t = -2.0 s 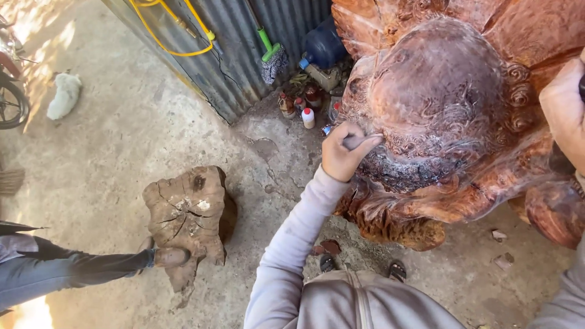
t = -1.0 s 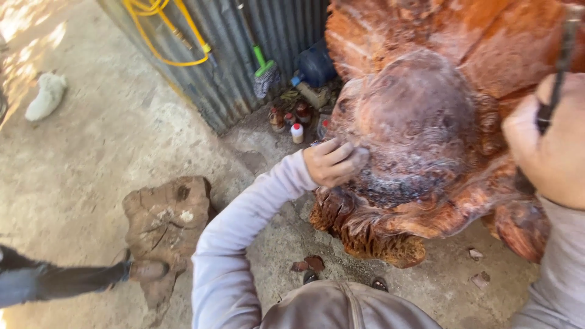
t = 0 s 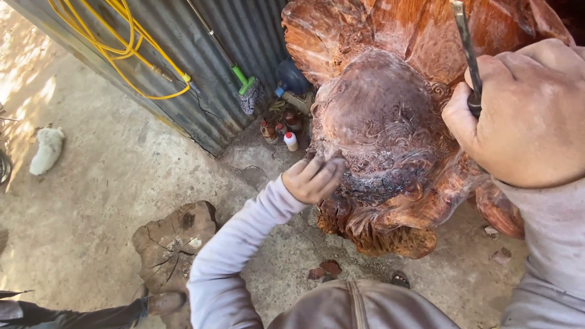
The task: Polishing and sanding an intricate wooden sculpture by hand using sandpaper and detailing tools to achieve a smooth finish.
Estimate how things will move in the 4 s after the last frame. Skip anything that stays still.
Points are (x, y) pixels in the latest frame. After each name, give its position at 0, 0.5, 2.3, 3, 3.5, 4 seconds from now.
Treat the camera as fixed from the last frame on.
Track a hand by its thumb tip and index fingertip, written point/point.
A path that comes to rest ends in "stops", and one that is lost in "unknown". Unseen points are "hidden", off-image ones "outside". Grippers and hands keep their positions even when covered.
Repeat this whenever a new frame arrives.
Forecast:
small folded gray sandpaper: hidden (325, 170) (338, 173) (335, 172) (332, 170) (331, 169)
metal chisel with dark handle: (475, 99) (491, 96) (508, 92) (503, 94) (497, 95) (496, 93)
right hand: (472, 79)/(493, 99) (481, 81)/(504, 112) (495, 73)/(518, 107) (486, 77)/(509, 108) (486, 78)/(517, 109) (489, 77)/(516, 105)

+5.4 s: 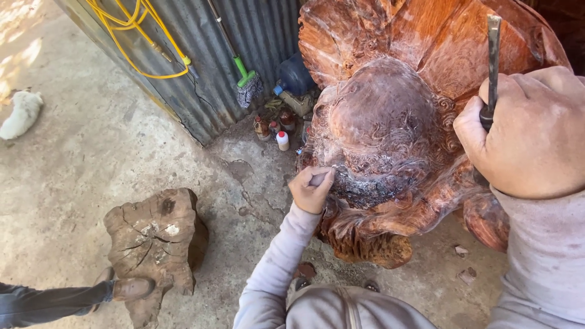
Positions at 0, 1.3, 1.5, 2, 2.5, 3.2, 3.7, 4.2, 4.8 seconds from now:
small folded gray sandpaper: (317, 179) (320, 168) (319, 167) (316, 164) (285, 154) (287, 179) (325, 236) (323, 213) (344, 236)
metal chisel with dark handle: (488, 111) (474, 115) (474, 116) (477, 114) (480, 112) (492, 112) (500, 111) (508, 110) (471, 110)
left hand: (333, 170)/(330, 169) (338, 175)/(323, 148) (337, 175)/(327, 149) (335, 174)/(327, 152) (307, 158)/(306, 150) (306, 175)/(298, 179) (340, 239)/(341, 206) (330, 208)/(326, 211) (355, 227)/(349, 229)
right hand: (485, 96)/(501, 121) (474, 98)/(495, 114) (475, 93)/(491, 110) (476, 95)/(491, 115) (479, 98)/(493, 119) (484, 101)/(506, 129) unknown

